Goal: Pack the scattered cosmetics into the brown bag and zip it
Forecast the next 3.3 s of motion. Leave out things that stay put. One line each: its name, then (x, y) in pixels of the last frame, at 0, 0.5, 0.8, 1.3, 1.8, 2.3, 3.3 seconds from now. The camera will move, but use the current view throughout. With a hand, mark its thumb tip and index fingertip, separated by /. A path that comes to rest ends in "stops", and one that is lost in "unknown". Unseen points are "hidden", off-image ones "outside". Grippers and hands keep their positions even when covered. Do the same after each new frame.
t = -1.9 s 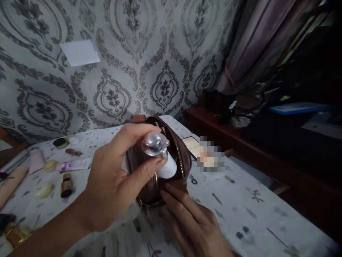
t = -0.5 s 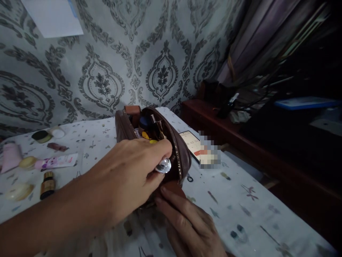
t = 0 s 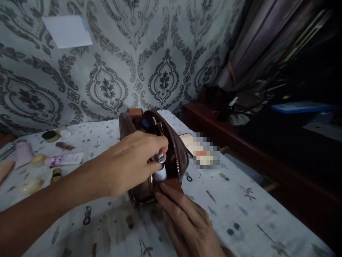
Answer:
white bottle with silver cap: (160, 167) (154, 171) (154, 175) (152, 171) (152, 176) (149, 168) (149, 168)
left hand: (157, 159)/(158, 162) (155, 166)/(155, 172) (153, 168)/(155, 175) (154, 168)/(147, 170) (151, 173)/(152, 169) unknown
right hand: (170, 210)/(155, 194) (174, 212)/(159, 197) (175, 211)/(157, 195) (175, 214)/(157, 197) (173, 216)/(156, 197) (176, 215)/(160, 196) (148, 173)/(146, 171)

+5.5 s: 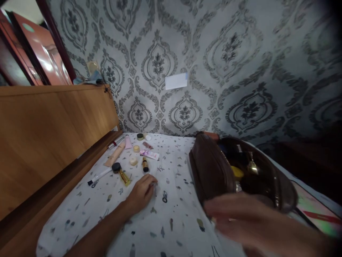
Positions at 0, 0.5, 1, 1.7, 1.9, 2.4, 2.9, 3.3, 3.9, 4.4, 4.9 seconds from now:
left hand: (152, 185)/(158, 185) (153, 187)/(159, 187) (156, 189)/(159, 189) (153, 187)/(158, 189) (151, 187)/(157, 188) (152, 188)/(157, 189) (164, 180)/(170, 180) (234, 195)/(255, 182) (226, 194)/(248, 186) (219, 192)/(240, 184) (161, 170)/(165, 169)

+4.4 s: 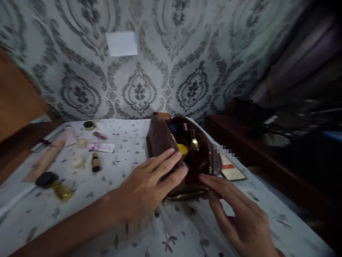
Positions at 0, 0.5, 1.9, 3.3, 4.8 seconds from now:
small dark bottle with gold label and cap: (96, 162) (96, 162) (96, 162) (114, 169) (112, 176)
left hand: (167, 183)/(185, 169) (108, 170)/(114, 167) (112, 190)/(109, 186) (107, 184)/(109, 171) (95, 175)/(95, 179)

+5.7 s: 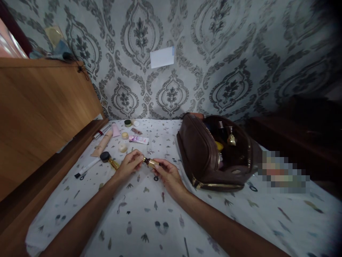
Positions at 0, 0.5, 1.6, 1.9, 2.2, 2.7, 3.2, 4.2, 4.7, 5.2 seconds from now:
small dark bottle with gold label and cap: (151, 163) (150, 162) (149, 163) (147, 150) (174, 142) (251, 154) hidden hidden hidden hidden
left hand: (144, 155)/(142, 159) (143, 155)/(142, 159) (144, 157)/(142, 159) (140, 144)/(139, 144) (164, 132)/(164, 130) (262, 146)/(260, 144) (239, 162)/(238, 165) (231, 164)/(236, 169) (230, 163)/(233, 169) (245, 161)/(240, 164)
right hand: (155, 165)/(154, 160) (155, 163)/(154, 161) (156, 163)/(152, 162) (194, 175)/(183, 169) (242, 176)/(231, 166) (250, 198)/(238, 178) (254, 201)/(238, 181) (252, 201)/(239, 180) (252, 201)/(238, 179) (255, 203)/(252, 179)

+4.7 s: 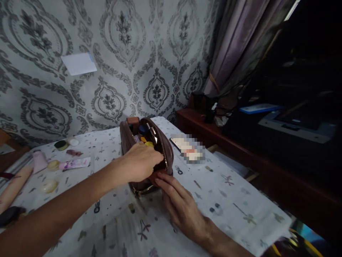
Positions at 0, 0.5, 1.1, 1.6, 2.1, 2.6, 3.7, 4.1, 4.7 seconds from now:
shiny gold bottle: (27, 221) (27, 221) (27, 221) (28, 221) (30, 221) (53, 213) (97, 198) (98, 193) (98, 194)
left hand: (149, 163)/(152, 169) (155, 159)/(154, 162) (105, 174)/(110, 173) (34, 206)/(42, 201) outside/(18, 216) (30, 229)/(37, 226) (69, 201)/(73, 223) (76, 208)/(79, 201) (76, 204)/(79, 204)
right hand: (167, 192)/(153, 179) (169, 193)/(158, 176) (168, 193)/(156, 179) (157, 209)/(142, 208) (79, 247)/(78, 245) (70, 236)/(81, 217) (93, 197)/(99, 198) (96, 193)/(102, 195) (94, 196)/(100, 196)

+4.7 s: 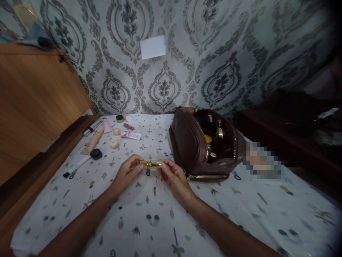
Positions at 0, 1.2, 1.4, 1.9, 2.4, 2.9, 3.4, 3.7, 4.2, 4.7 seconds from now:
shiny gold bottle: (152, 164) (153, 165) (156, 166) (155, 163) (184, 136) (279, 114) (251, 136) (252, 132) (247, 121) (242, 111)
left hand: (144, 163)/(143, 164) (145, 165)/(145, 165) (145, 168)/(145, 169) (142, 163)/(139, 160) (157, 136)/(153, 133) (233, 129)/(234, 133) (228, 144)/(223, 148) (224, 140)/(221, 144) (221, 141)/(224, 141) (209, 116)/(208, 115)
right hand: (161, 162)/(159, 165) (162, 163)/(160, 166) (164, 163)/(162, 170) (159, 173)/(157, 167) (263, 159)/(252, 150) (253, 175)/(240, 167) (247, 177)/(238, 168) (248, 176)/(239, 167) (250, 178)/(241, 168) (254, 178)/(242, 168)

